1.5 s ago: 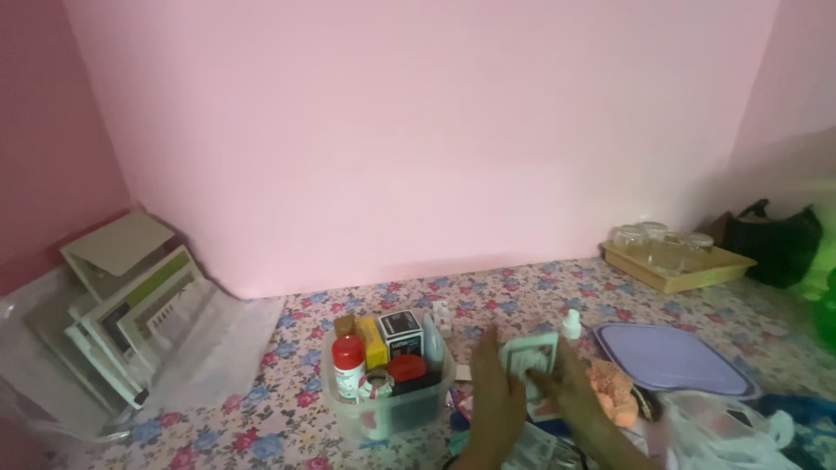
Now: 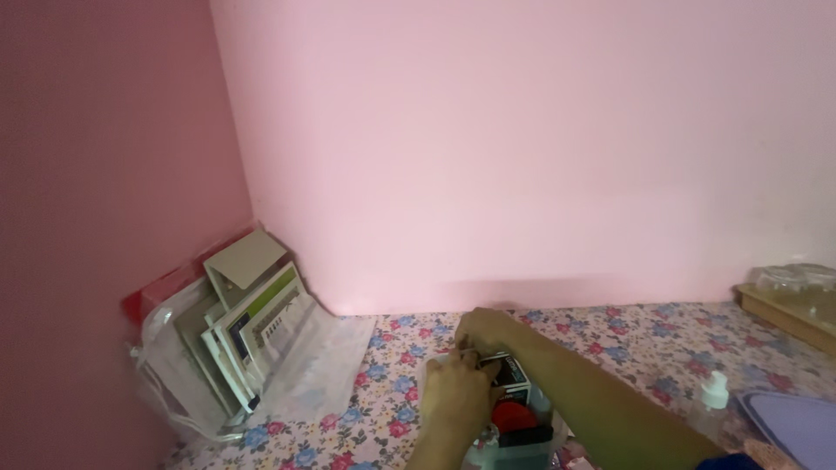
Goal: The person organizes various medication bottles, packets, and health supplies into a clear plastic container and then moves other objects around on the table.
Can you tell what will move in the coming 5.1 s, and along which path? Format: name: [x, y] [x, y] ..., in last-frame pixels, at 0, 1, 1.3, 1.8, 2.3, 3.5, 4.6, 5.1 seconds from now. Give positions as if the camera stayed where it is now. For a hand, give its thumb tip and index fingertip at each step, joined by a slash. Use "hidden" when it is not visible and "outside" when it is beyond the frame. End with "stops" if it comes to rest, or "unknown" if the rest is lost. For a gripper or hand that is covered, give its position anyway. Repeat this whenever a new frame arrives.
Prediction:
bunch of pale green pill strips: hidden hidden outside [663, 462] [652, 451] [615, 386] [495, 440] [513, 452]
left hand: [501, 395]/[492, 367] [500, 387]/[495, 358] [537, 398]/[538, 387] outside/[607, 459] [620, 408]/[632, 400] [555, 385]/[550, 371] [485, 389]/[492, 379] [477, 439]/[481, 412]
right hand: [476, 349]/[463, 349] [524, 321]/[512, 308] [610, 466]/[597, 444] [664, 460]/[650, 426] [637, 434]/[647, 419] [614, 389]/[616, 373] [507, 430]/[501, 405] [543, 433]/[530, 425]

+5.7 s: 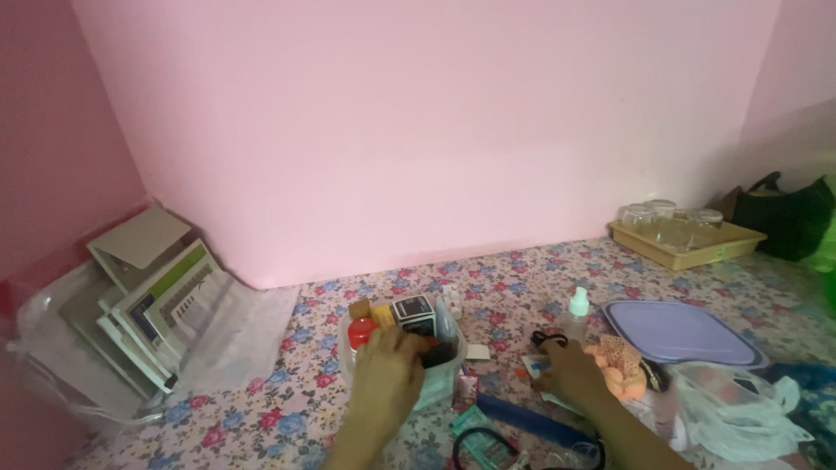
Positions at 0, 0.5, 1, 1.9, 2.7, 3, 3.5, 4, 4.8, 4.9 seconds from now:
bunch of pale green pill strips: [431, 385] hidden hidden hidden [397, 375] stops
white, orange and blue sachet: [539, 371] [532, 342] [459, 333] [430, 361] [403, 384] stops
small white and red sachet: [629, 426] [629, 426] [629, 426] [629, 426] [498, 364] [450, 342] [391, 383] hidden hidden hidden
small pink foil pill strip: [466, 388] [466, 388] [466, 388] [466, 388] [466, 388] [466, 388] [466, 380] [466, 375] [456, 373] [456, 373]
left hand: [417, 365]/[421, 348] [424, 378]/[411, 366] [408, 345]/[404, 342] [420, 350]/[416, 347] [376, 340]/[382, 337] [368, 352]/[376, 335] [361, 374]/[371, 357] [367, 395]/[386, 348] [415, 385]/[408, 345] [410, 382]/[405, 350]
right hand: [536, 385]/[545, 351] [535, 345]/[536, 319] [475, 325]/[474, 309] [439, 353]/[440, 346] [631, 420]/[619, 388] [465, 340]/[462, 302] [392, 364]/[392, 357] [464, 391]/[469, 363] [471, 298]/[465, 296] [471, 299]/[465, 296]

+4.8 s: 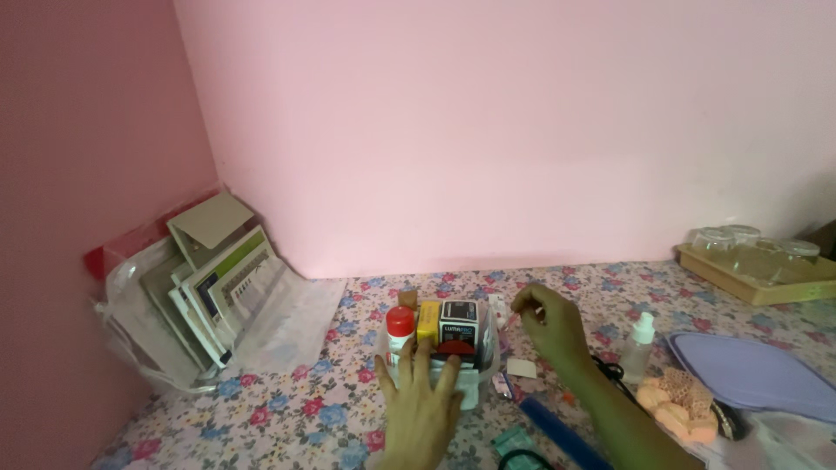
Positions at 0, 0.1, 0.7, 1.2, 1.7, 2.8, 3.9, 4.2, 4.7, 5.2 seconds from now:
black cord: [614, 376] [614, 376] [614, 376] [614, 376] [614, 376] [614, 376] [614, 376] [671, 377] [715, 341] [659, 334]
teal medicine packet: [515, 446] [515, 446] [515, 446] [528, 449] hidden [453, 360] stops
small pink foil pill strip: [503, 386] [503, 386] [503, 386] [525, 378] hidden hidden hidden hidden hidden hidden
left hand: [459, 397]/[455, 355] [453, 393]/[451, 359] [445, 392]/[442, 366] [526, 469]/[509, 409] [519, 406]/[509, 400] [425, 367]/[433, 345] [562, 403]/[566, 394] [590, 399]/[612, 373] [642, 366]/[612, 325] [605, 341]/[614, 346]
right hand: [522, 314]/[516, 311] [521, 316]/[515, 312] [505, 369]/[507, 359] [533, 379]/[529, 362] [529, 421]/[519, 398] [461, 352]/[452, 346] [695, 431]/[687, 411] [640, 414]/[632, 397] [645, 360]/[634, 330] [600, 350]/[591, 337]

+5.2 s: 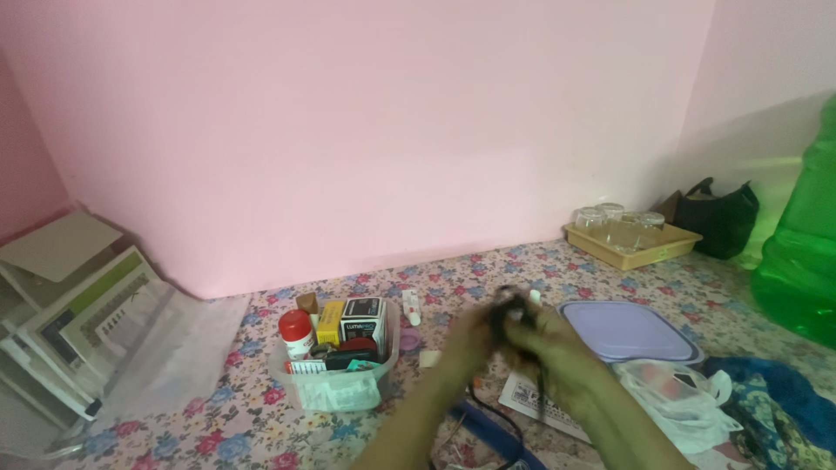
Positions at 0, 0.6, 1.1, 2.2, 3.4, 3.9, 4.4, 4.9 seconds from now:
black cord: [509, 320] [536, 298] [518, 348] [634, 366] hidden [619, 375] stops
white printed paper envelope: [542, 403] [542, 403] [542, 403] [542, 403] [546, 342] [484, 327] [427, 313] [402, 277]
left hand: [504, 319]/[513, 323] [520, 334]/[526, 346] [509, 318]/[512, 330] [621, 398]/[627, 390] [515, 337]/[517, 317] [404, 301]/[412, 284] [408, 356]/[405, 299] [396, 319]/[394, 325]
right hand: [500, 329]/[492, 317] [530, 287]/[519, 285] [522, 328]/[520, 351] [626, 363]/[640, 360] [578, 358]/[582, 337] [506, 321]/[509, 283] [429, 283]/[422, 281] [405, 289]/[403, 293]

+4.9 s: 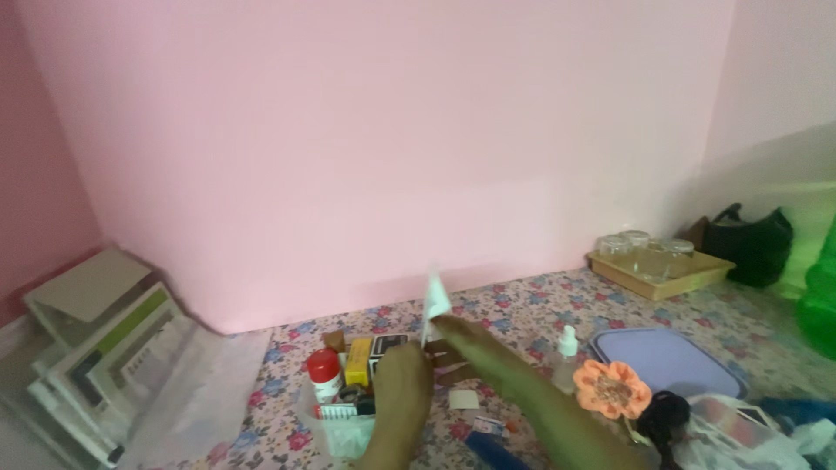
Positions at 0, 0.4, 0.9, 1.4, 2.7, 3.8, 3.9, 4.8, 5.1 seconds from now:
clear plastic container: [359, 398] [359, 398] [359, 398] [359, 398] [361, 394] [343, 394] [350, 392] [341, 392] [340, 399]
purple plastic lid: [666, 364] [666, 364] [666, 364] [666, 364] [613, 216] [352, 424] [355, 423] [339, 425] [331, 437]
white printed paper envelope: [434, 311] [426, 316] [431, 334] [339, 370] stops
white and blue ointment tube: [438, 338] [438, 338] [438, 338] [438, 338] [438, 338] [438, 338] [434, 330] [468, 353] [444, 375]
left hand: [424, 351]/[421, 358] [430, 370]/[425, 356] [406, 355]/[402, 351] [413, 371]/[407, 364] [343, 406]/[336, 407] [293, 390]/[270, 393] [305, 394]/[276, 394] [283, 385]/[265, 390] [283, 399]/[267, 404]
right hand: [436, 322]/[431, 325] [425, 371]/[422, 336] [432, 401]/[415, 375] [440, 432]/[430, 407] [644, 262]/[673, 232] [413, 390]/[405, 373] [438, 364]/[437, 348] [489, 343]/[488, 335] [442, 377]/[443, 359]

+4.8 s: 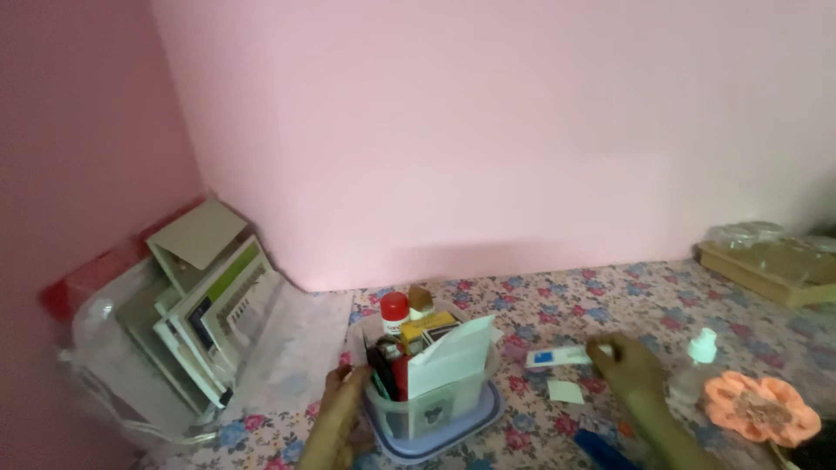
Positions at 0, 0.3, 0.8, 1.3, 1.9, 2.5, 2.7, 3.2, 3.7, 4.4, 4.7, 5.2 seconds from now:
clear plastic container: [425, 381] [424, 388] [441, 389] [434, 380] [424, 383] [422, 392] [420, 395] [414, 390] [411, 389] [412, 391] [407, 390] [416, 388]
purple plastic lid: [438, 422] [433, 436] [452, 429] [448, 418] [473, 420] stops
white and blue ointment tube: [564, 355] [537, 377] [639, 409] [639, 409] [639, 409] [639, 409] [639, 409] [639, 409] [639, 409] [639, 409] [639, 409] hidden
pale green printed packet: hidden hidden hidden hidden [511, 346] [532, 345] [516, 325] hidden hidden hidden hidden hidden
left hand: [366, 366]/[346, 368] [367, 381]/[349, 382] [379, 390]/[359, 391] [377, 372]/[356, 373] [365, 381]/[337, 363] [514, 419]/[511, 401] [507, 429]/[497, 386] [489, 417]/[489, 386] [484, 409]/[476, 408] [488, 417]/[478, 413] stops
right hand: [586, 346]/[583, 337] [528, 376]/[528, 356] [488, 383]/[491, 373] [506, 352]/[506, 338] [504, 367]/[511, 337] [567, 362]/[554, 355] [547, 318]/[539, 324] [474, 317]/[469, 311] [468, 323]/[462, 320] [471, 333]/[473, 330] [481, 354]/[485, 353] [564, 375]/[550, 368]

